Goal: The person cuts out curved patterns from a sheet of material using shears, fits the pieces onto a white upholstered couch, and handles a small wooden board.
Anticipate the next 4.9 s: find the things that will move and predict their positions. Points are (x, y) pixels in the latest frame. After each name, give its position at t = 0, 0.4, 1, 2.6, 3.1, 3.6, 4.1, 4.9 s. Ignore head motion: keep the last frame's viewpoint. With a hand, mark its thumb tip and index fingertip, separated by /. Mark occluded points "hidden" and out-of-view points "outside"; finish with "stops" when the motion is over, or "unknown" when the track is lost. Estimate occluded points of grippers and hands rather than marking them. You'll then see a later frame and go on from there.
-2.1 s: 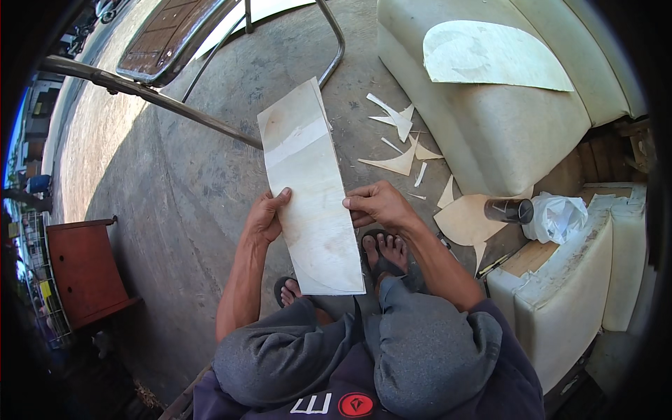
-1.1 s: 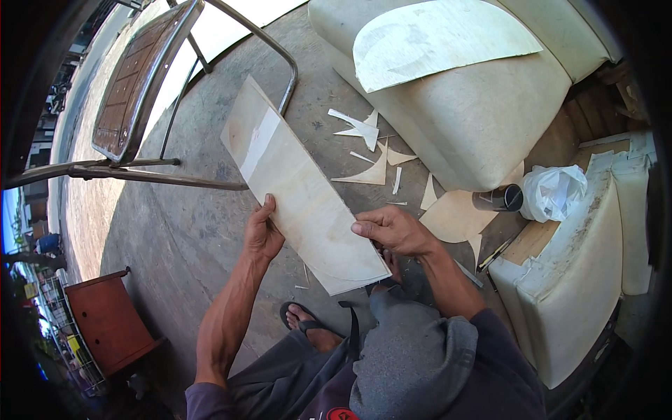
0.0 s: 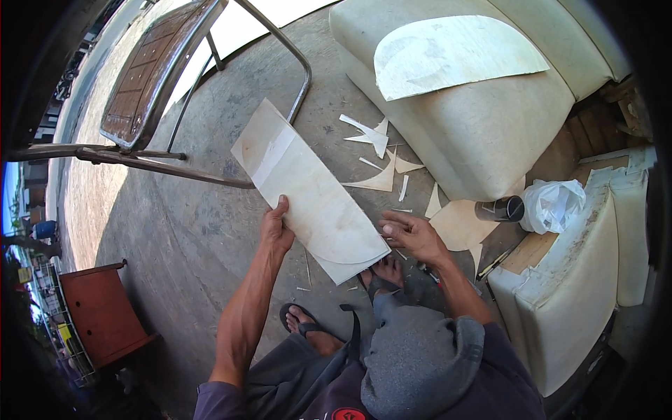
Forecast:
rectangular pale plywood sheet: (307, 195) (285, 175) (330, 216) (329, 215) (325, 214) (327, 212) stops
slim utility knife: (494, 264) (494, 264) (494, 264) (494, 264) (494, 264) (498, 259) (491, 253) (308, 153)
left hand: (285, 195)/(287, 190) (265, 180)/(264, 174) (311, 225)/(316, 220) (311, 230)/(316, 225) (308, 226)/(309, 224) (301, 220)/(290, 224) (315, 203)/(296, 171) (312, 193)/(307, 170)
right hand: (388, 226)/(384, 216) (476, 295)/(481, 287) (430, 261)/(432, 251) (391, 254)/(400, 231) (423, 262)/(431, 243) (479, 270)/(490, 259) (484, 264)/(493, 263) (313, 162)/(316, 153)

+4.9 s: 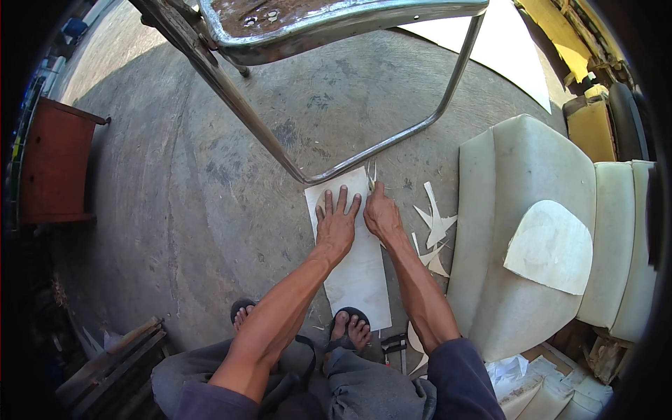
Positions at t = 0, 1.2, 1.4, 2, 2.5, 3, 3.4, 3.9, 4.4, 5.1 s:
rectangular pale plywood sheet: (350, 250) (350, 250) (351, 251) (350, 245) (349, 241) (349, 244) (351, 245) (354, 247) (352, 249) (335, 265)
slim utility knife: (372, 185) (372, 188) (376, 200) (396, 302) (387, 315) (388, 317) (387, 328) (388, 332) (393, 336) (415, 304)
left hand: (346, 222)/(357, 197) (348, 223)/(360, 197) (347, 224)/(359, 197) (363, 276)/(366, 227) (365, 304)/(369, 254) (364, 304)/(369, 255) unknown
right hand: (370, 198)/(378, 190) (375, 205)/(381, 196) (379, 217)/(383, 209) (391, 308)/(398, 308) (384, 322)/(389, 322) (387, 329)/(390, 324) (389, 339)/(390, 335) (388, 343)/(390, 340) (387, 340)/(393, 341) (409, 311)/(413, 309)

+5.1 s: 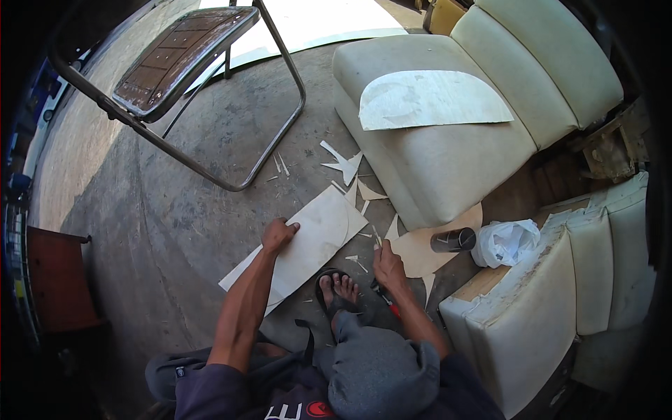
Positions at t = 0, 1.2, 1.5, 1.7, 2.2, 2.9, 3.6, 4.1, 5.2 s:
rectangular pale plywood sheet: (299, 248) (311, 259) (309, 260) (310, 260) (309, 253) (316, 251) (310, 241) (314, 242) (307, 243)
slim utility knife: (378, 238) (351, 211) (354, 217) (359, 224) (358, 217) (360, 228) (348, 214) (350, 231) (330, 183)
left hand: (297, 225)/(287, 223) (307, 247)/(297, 245) (307, 247)/(297, 246) (307, 248)/(298, 246) (306, 239)/(297, 242) (312, 244)/(295, 244) (303, 229)/(289, 234) stops
right hand: (376, 246)/(382, 245) (360, 224)/(361, 221) (365, 229)/(366, 226) (366, 234)/(369, 232) (363, 227)/(366, 225) (362, 238)/(368, 237) (353, 225)/(357, 217) (346, 238)/(355, 237) (332, 189)/(339, 189)

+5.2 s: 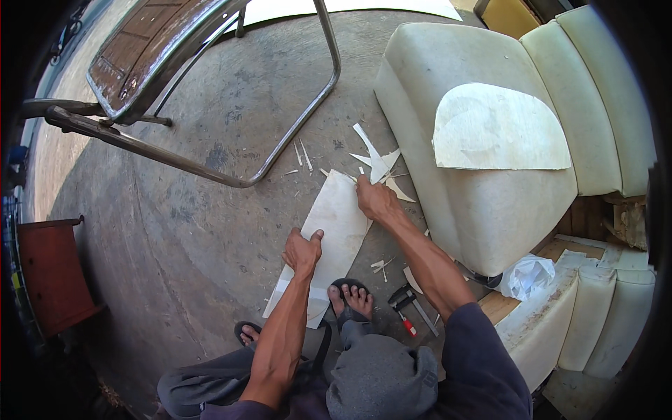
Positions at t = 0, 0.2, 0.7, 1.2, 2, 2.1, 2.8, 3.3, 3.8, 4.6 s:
rectangular pale plywood sheet: (322, 244) (324, 244) (324, 244) (325, 244) (331, 242) (329, 241) (329, 223) (313, 216) (319, 219) (308, 222)
slim utility knife: (356, 180) (350, 178) (348, 177) (366, 197) (373, 226) (370, 232) (403, 242) (390, 252) (403, 244) (385, 255)
left hand: (319, 234)/(302, 235) (319, 235)/(303, 236) (319, 234)/(302, 236) (320, 236)/(302, 237) (320, 233)/(302, 236) (319, 233)/(301, 235) (316, 211)/(298, 211) (294, 213)/(288, 214) (294, 216)/(294, 219) (286, 224)/(285, 229)
right hand: (358, 188)/(365, 187) (355, 186)/(362, 185) (360, 187)/(363, 186) (372, 205)/(377, 204) (372, 235)/(378, 234) (370, 241)/(376, 241) (397, 248)/(403, 250) (385, 258)/(391, 256) (399, 249)/(403, 251) (375, 257)/(380, 252)

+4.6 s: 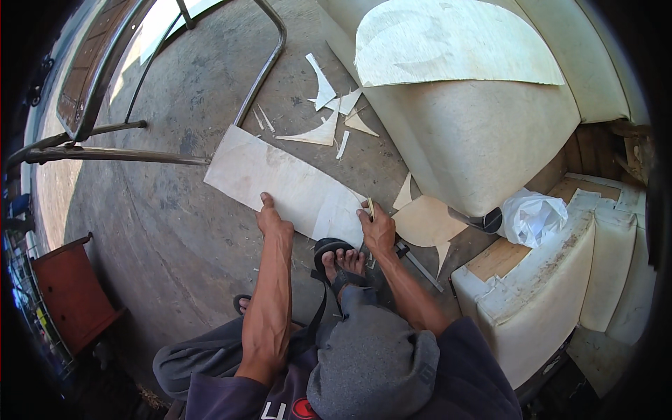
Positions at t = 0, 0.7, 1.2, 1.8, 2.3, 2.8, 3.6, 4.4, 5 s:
slim utility knife: (371, 208) (372, 199) (376, 199) (376, 195) (373, 194) (363, 198) (356, 196) (369, 211) (369, 234)
left hand: (265, 192)/(268, 197) (258, 188)/(269, 190) (259, 189)/(271, 188) (266, 195)/(262, 190) (266, 193)/(264, 189) (266, 203)/(263, 199) (282, 200)/(264, 200) unknown
right hand: (359, 212)/(365, 206) (358, 204)/(363, 200) (360, 205)/(364, 203) (360, 200)/(365, 197) (360, 201)/(365, 197) (361, 206)/(367, 201) (366, 209)/(367, 203) (376, 225)/(379, 221) (363, 250)/(373, 244)

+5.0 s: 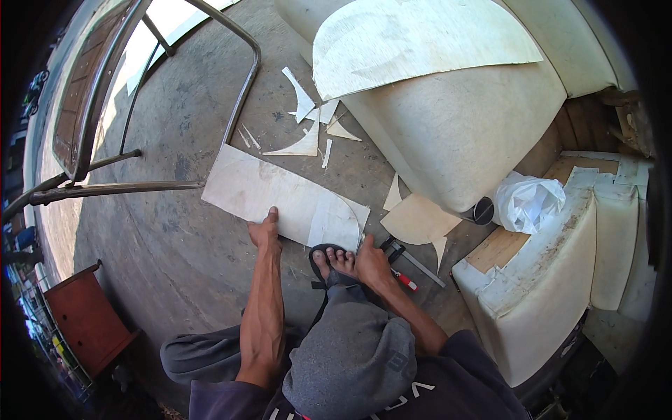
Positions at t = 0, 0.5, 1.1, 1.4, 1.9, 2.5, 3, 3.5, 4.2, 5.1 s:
rectangular pale plywood sheet: (286, 198) (276, 219) (285, 239) stops
slim utility knife: (363, 237) (363, 234) (367, 241) (371, 253) (376, 273) (330, 210) (330, 211) (338, 213) (363, 232) (375, 263)
left hand: (276, 208)/(260, 212) (270, 232)/(258, 233) (277, 251)/(269, 255) (278, 252)/(269, 255) (279, 250)/(271, 252) (281, 252)/(274, 257) (282, 254)/(274, 259) (280, 254)/(273, 258) (279, 254)/(273, 258) (279, 248)/(274, 253)
right hand: (358, 253)/(368, 247) (365, 249)/(372, 240) (372, 256)/(376, 250) (373, 267)/(378, 261) (380, 283)/(384, 277) (338, 218)/(344, 212) (338, 217)/(343, 211) (353, 218)/(352, 213) (373, 244)/(376, 238) (376, 279)/(382, 274)

